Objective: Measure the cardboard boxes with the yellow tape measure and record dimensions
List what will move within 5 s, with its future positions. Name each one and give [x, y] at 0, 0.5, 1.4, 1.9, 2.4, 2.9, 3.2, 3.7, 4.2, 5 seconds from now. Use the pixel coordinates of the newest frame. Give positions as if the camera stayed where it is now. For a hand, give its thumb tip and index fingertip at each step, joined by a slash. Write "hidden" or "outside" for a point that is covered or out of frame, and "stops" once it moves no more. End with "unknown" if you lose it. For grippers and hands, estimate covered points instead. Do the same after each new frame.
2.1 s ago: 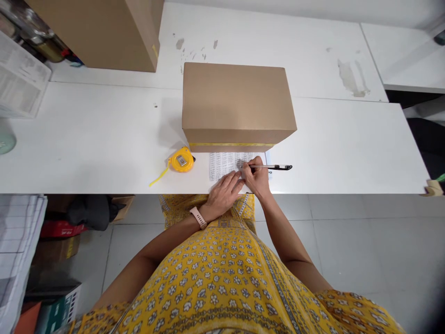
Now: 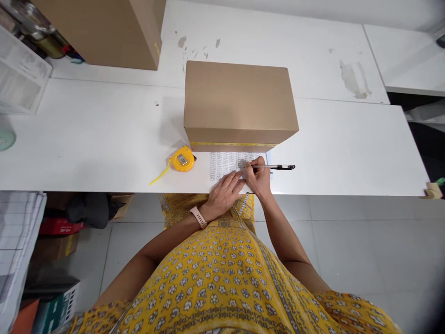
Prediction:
black and clear pen: [270, 167] [269, 167] [270, 167] [288, 174] [303, 182] stops
yellow tape measure: [182, 160] [182, 160] [182, 160] [182, 159] [208, 183] [218, 194] [171, 142] [141, 88] [150, 80] [149, 72]
left hand: [242, 195]/[243, 180] [243, 194]/[243, 180] [242, 194]/[244, 180] [204, 172]/[200, 160] [213, 190]/[208, 171] [224, 203]/[221, 180] [169, 141]/[170, 123] [134, 64]/[145, 80] [145, 56]/[155, 73] [142, 48]/[153, 65]
right hand: [246, 163]/[251, 168] [246, 164]/[251, 168] [248, 162]/[252, 168] [291, 165]/[284, 157] [267, 179]/[257, 175] [249, 181]/[234, 182] [321, 128]/[315, 127] [287, 89]/[291, 93] [279, 88]/[277, 102] [285, 84]/[285, 103]

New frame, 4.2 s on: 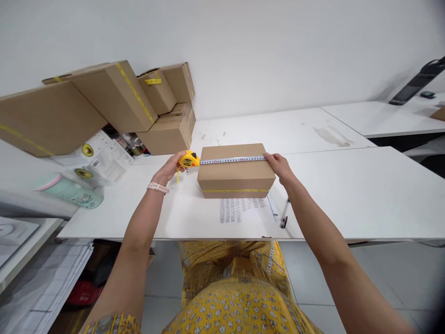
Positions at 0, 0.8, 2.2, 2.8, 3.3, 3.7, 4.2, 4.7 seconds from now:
yellow tape measure: [188, 160] [188, 156] [238, 201] [188, 181] [235, 219] [242, 217] [246, 208] [247, 208]
oblong cardboard box with yellow tape: [235, 170] [235, 170] [235, 170] [233, 170] [236, 163] [235, 162] [234, 158] [234, 157]
left hand: [188, 152]/[191, 157] [188, 150]/[191, 154] [242, 199]/[241, 192] [194, 180]/[191, 172] [241, 226]/[236, 204] [250, 224]/[244, 205] [254, 215]/[248, 199] [254, 217]/[247, 198]

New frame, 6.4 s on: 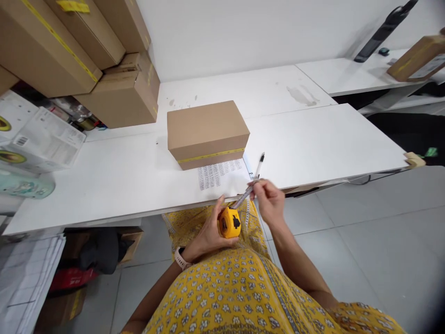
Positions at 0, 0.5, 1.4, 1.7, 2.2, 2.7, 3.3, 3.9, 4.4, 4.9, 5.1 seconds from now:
black and clear pen: [259, 170] [259, 169] [279, 168] [276, 168] [276, 168] [253, 171] stops
yellow tape measure: [229, 223] [182, 142] [187, 130] stops
left hand: [238, 238]/[224, 195] [200, 159]/[179, 126] [211, 198]/[218, 179] [211, 199]/[218, 183] [212, 198]/[218, 181] [225, 200]/[225, 181] [228, 199]/[229, 182] stops
right hand: [256, 183]/[255, 192] [258, 158]/[266, 155] [272, 158]/[271, 162] [269, 157]/[269, 155] [253, 163]/[249, 167] [230, 169]/[235, 171] stops

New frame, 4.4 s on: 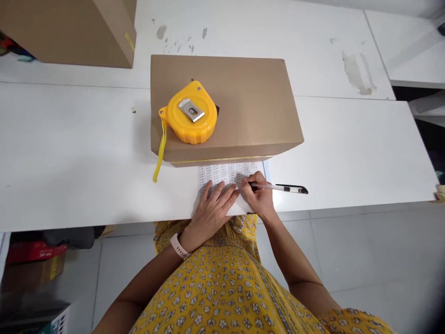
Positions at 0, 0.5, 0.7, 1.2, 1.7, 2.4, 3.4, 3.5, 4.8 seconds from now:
black and clear pen: [275, 186] [275, 187] [276, 186] [276, 186] [277, 184] [279, 183] [279, 184] [280, 184] [299, 193]
right hand: [242, 180]/[249, 188] [242, 179]/[249, 187] [243, 180]/[249, 187] [243, 178]/[250, 186] [245, 179]/[251, 186] [245, 179]/[251, 186] [246, 178]/[252, 185] [245, 179]/[252, 186] [269, 171]/[271, 176]

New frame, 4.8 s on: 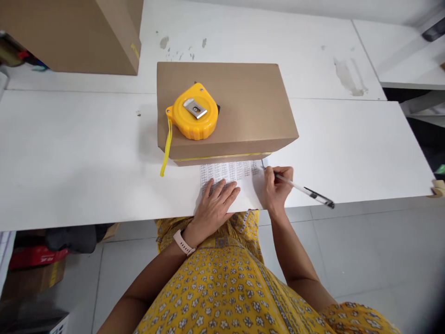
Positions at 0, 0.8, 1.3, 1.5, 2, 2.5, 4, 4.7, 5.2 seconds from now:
yellow tape measure: [194, 112] [200, 120] [210, 122] [196, 109] [101, 93] [118, 94] [236, 199] [133, 145] [220, 191]
oblong cardboard box with yellow tape: [224, 110] [224, 110] [224, 110] [224, 110] [224, 110] [224, 110] [224, 110] [234, 118] [230, 97]
left hand: [235, 209]/[238, 188] [217, 130]/[196, 85] [222, 107]/[217, 87] [208, 88]/[204, 73] [79, 61]/[106, 77] [96, 66]/[124, 84] [261, 235]/[251, 194] [127, 155]/[126, 121] [239, 225]/[229, 176]
right hand: [269, 167]/[271, 173] [323, 158]/[325, 146] [268, 106]/[254, 128] [239, 103]/[241, 117] [297, 78]/[304, 94] [271, 86]/[270, 103] [226, 26]/[232, 54] [297, 56]/[289, 73] [289, 22]/[268, 21]

